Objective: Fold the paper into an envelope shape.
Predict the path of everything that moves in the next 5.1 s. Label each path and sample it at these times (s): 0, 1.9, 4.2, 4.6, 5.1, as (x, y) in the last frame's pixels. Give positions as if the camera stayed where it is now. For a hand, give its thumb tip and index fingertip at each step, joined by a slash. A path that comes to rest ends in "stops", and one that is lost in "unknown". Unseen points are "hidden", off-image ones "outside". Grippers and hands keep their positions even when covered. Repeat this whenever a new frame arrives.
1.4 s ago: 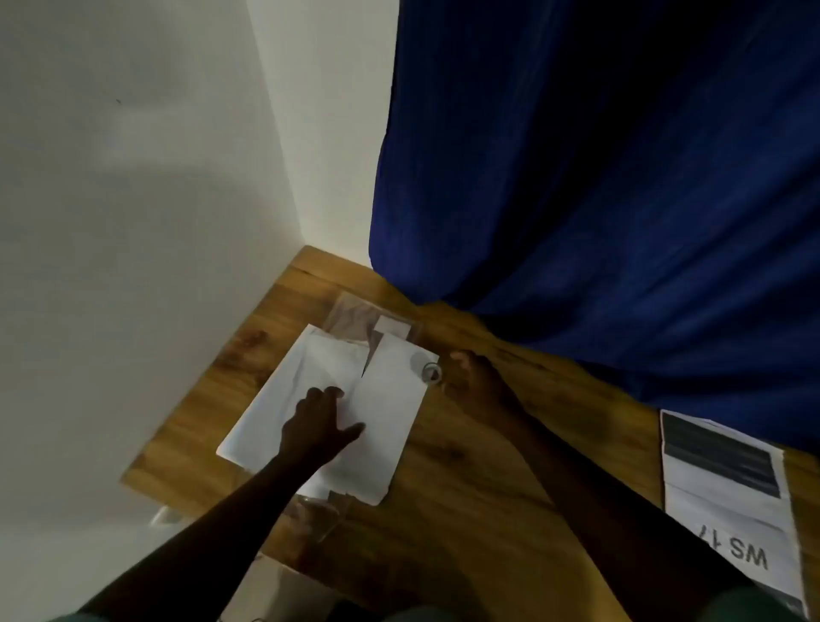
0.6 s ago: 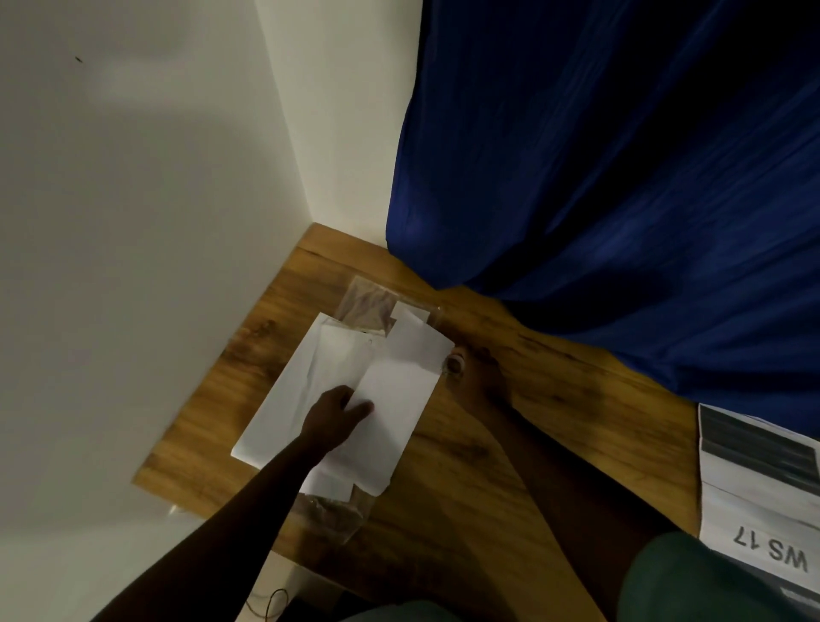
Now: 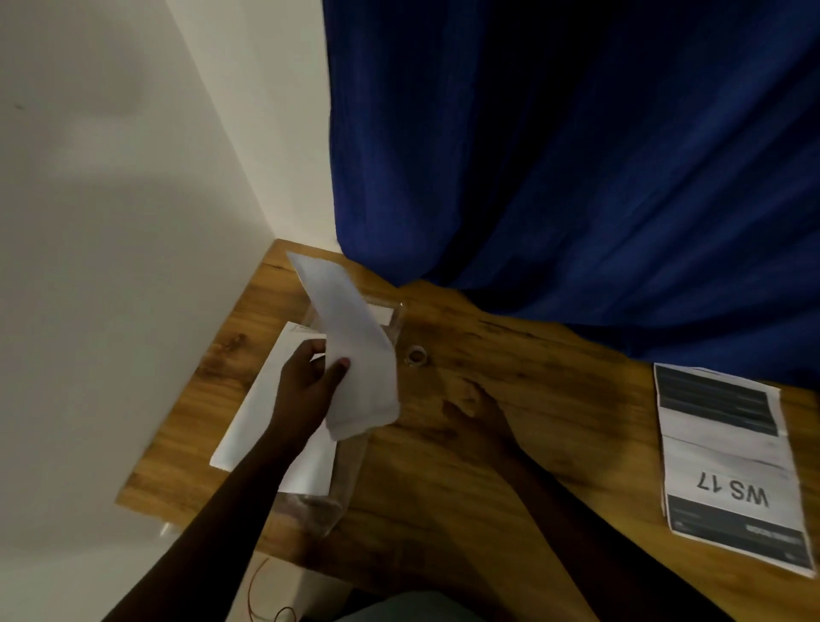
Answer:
long white envelope: (352, 344) (569, 362) (524, 401) stops
sheet printed WS 17: (728, 462) (728, 462) (771, 497) (747, 593) (567, 471)
left hand: (347, 361)/(340, 351) (652, 410)/(628, 377) (696, 502)/(648, 445) (699, 461)/(682, 461) (509, 456)/(509, 434)
right hand: (445, 401)/(460, 377) (622, 442)/(600, 450) outside outside (670, 422)/(668, 428)

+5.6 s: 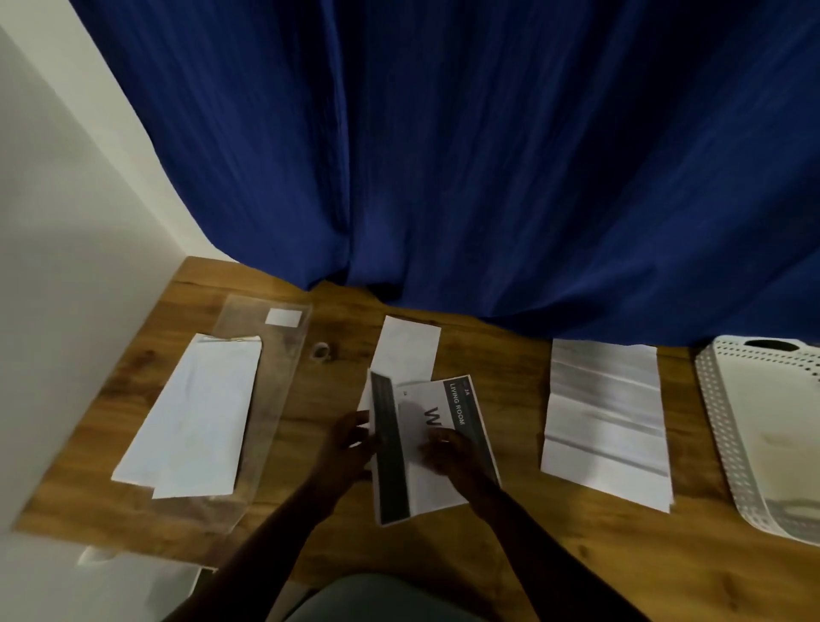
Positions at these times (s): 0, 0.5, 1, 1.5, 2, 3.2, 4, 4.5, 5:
long white envelope: (402, 359) (402, 359) (402, 359) (402, 359) (402, 359) (431, 409) (622, 382) (682, 348) (679, 374)
sheet printed WS 17: (425, 446) (442, 438) (449, 443) (471, 436) (477, 461) (517, 494) (654, 462) (703, 441) (728, 491)
left hand: (386, 432)/(385, 420) (425, 473)/(415, 443) (433, 458)/(416, 438) (487, 452)/(476, 443) (475, 440)/(468, 446) (439, 434)/(435, 436) (616, 465)/(591, 423) (680, 422)/(705, 266) (665, 447)/(758, 298)
right hand: (424, 451)/(422, 439) (460, 453)/(470, 424) (460, 470)/(465, 435) (491, 427)/(486, 435) (481, 453)/(491, 445) (518, 468)/(537, 440) (679, 372)/(691, 427) (734, 345)/(717, 365) (746, 385)/(777, 401)

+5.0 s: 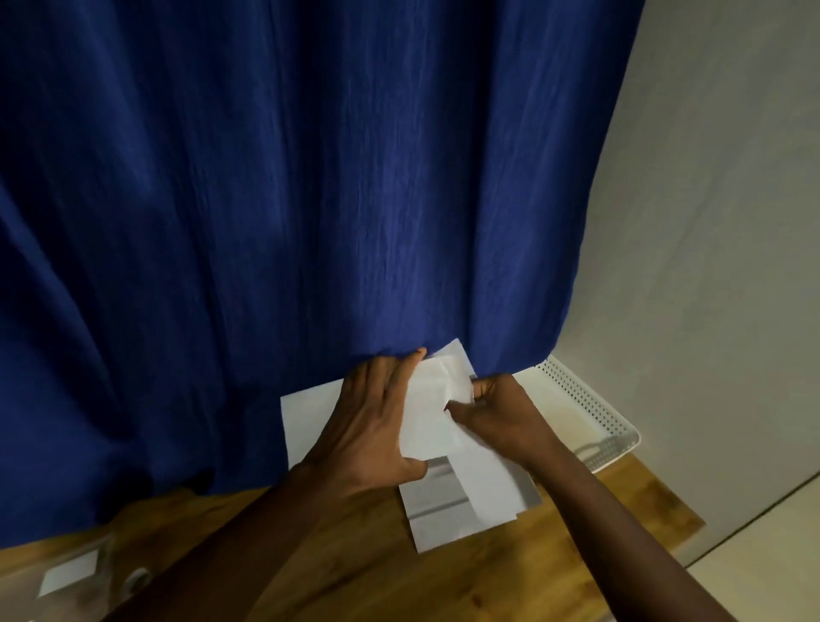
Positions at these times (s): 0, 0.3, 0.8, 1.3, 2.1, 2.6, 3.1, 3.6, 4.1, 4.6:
long white envelope: (407, 413) (419, 416) (380, 400) (283, 405) (276, 402) (292, 391) (367, 368) (369, 422) (362, 457) (339, 457)
sheet printed WS 17: (484, 471) (493, 478) (485, 401) (477, 422) (428, 365) (421, 361) hidden hidden hidden hidden
left hand: (434, 464)/(417, 351) (443, 470)/(425, 353) (407, 443)/(386, 342) (370, 441)/(369, 344) (369, 424)/(365, 333) (385, 418)/(384, 323) (394, 414)/(367, 316) (355, 341)/(334, 320) (302, 356)/(308, 344) (309, 363)/(310, 351)
right hand: (441, 400)/(458, 401) (436, 390)/(461, 394) (470, 376)/(462, 354) (451, 402)/(458, 395) (448, 345)/(479, 321) (412, 377)/(417, 380) (405, 352)/(401, 345) (385, 349)/(385, 350) (372, 346)/(362, 334) (354, 350)/(369, 347)

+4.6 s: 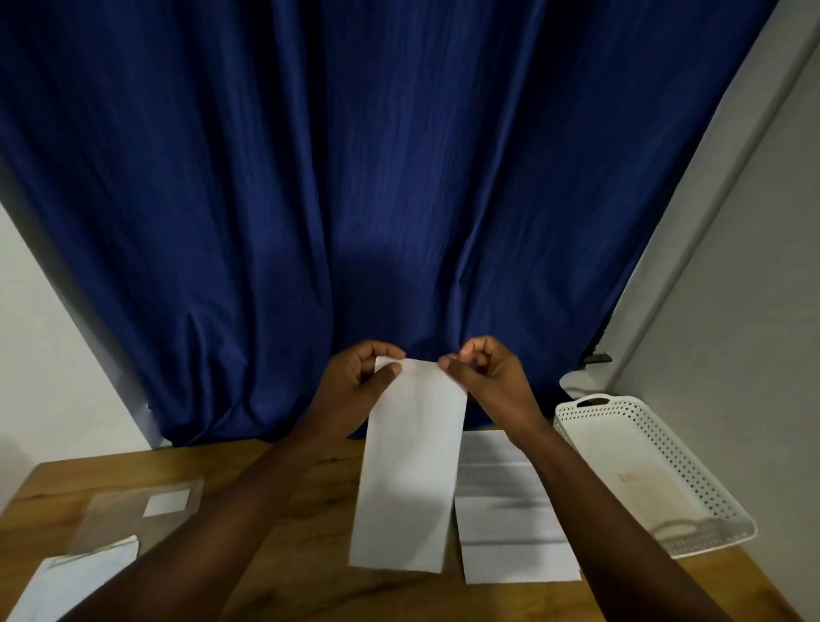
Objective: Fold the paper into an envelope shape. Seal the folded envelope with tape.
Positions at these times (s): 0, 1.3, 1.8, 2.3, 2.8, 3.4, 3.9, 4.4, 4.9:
small roll of clear tape: hidden (212, 527) (212, 527) (218, 530) (315, 503) (379, 470) (371, 471) (363, 469) (359, 473)
long white envelope: (410, 464) (316, 613) (328, 614) stops
left hand: (396, 366)/(400, 355) outside outside/(272, 576) (221, 542)/(227, 513) (325, 503)/(319, 492) (387, 487)/(386, 453) (386, 482)/(380, 450) (379, 483)/(371, 453) (364, 495)/(364, 460)
right hand: (442, 361)/(456, 361) (380, 573)/(379, 572) (396, 574)/(402, 562) (396, 574)/(411, 562) (405, 524)/(414, 521) (394, 468)/(392, 455) (391, 470)/(387, 467) (394, 477)/(390, 475) (398, 473)/(395, 473)

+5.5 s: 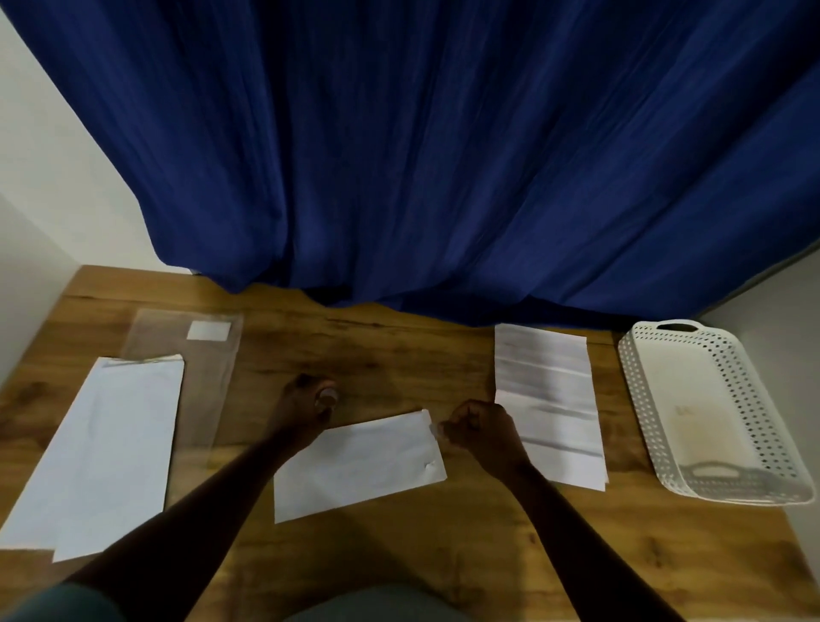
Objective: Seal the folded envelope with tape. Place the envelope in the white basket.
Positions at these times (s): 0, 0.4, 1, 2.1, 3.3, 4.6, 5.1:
long white envelope: (360, 464) (360, 464) (360, 464) (360, 464) (357, 466) (688, 414) (693, 409)
short piece of tape: (439, 430) (414, 427) (401, 425) (405, 423) (404, 434) (717, 485) (725, 448)
left hand: (338, 399)/(331, 388) (382, 456)/(389, 410) (411, 494)/(400, 429) (424, 498)/(402, 428) (307, 467)/(271, 455) (639, 445)/(637, 427) (573, 493)/(566, 452)
right hand: (442, 425)/(452, 431) (412, 429)/(414, 414) (401, 424)/(399, 409) (405, 421)/(406, 405) (414, 433)/(429, 428) (717, 461)/(710, 448) (722, 432)/(719, 423)

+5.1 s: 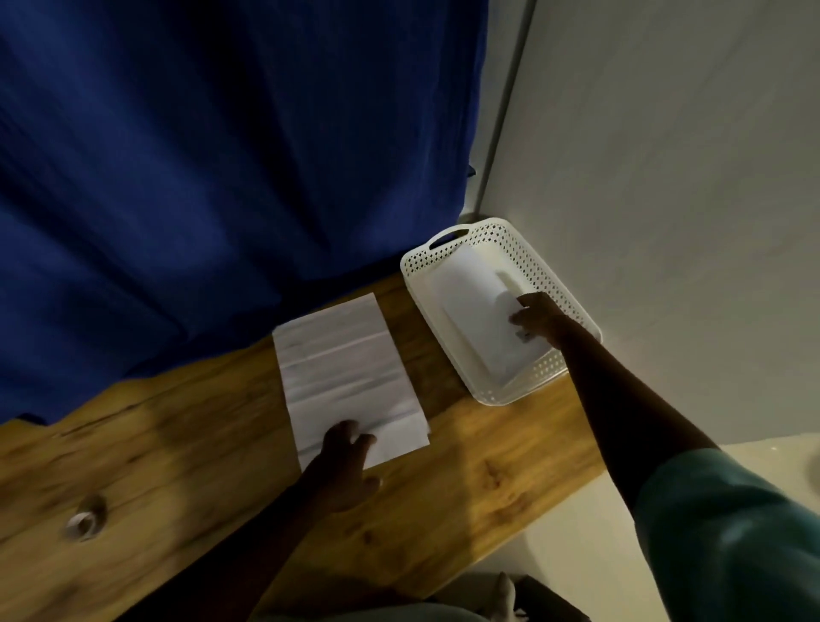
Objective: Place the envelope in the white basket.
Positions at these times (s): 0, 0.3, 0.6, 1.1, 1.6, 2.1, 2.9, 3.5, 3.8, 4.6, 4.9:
creased white sheet with small print: (348, 381) (348, 381) (348, 381) (352, 390) (270, 414) (209, 565) (209, 552) (239, 530) (245, 531) (187, 498) (162, 501)
left hand: (384, 473)/(375, 429) (378, 462)/(371, 428) (317, 474)/(304, 442) (305, 475)/(300, 454) (267, 506)/(224, 448) (109, 616)/(117, 595) (92, 621)/(93, 584) (244, 613)/(239, 559) (210, 582)/(188, 554) (106, 559)/(131, 527) (68, 556)/(87, 524)
right hand: (515, 322)/(515, 312) (517, 313)/(524, 299) (416, 372)/(415, 372) (390, 426)/(417, 422) (203, 469)/(214, 465) (210, 595)/(215, 560) (171, 607)/(176, 595) (257, 544)/(260, 512) (256, 578)/(255, 540) (199, 502)/(221, 476) (149, 524)/(146, 497)

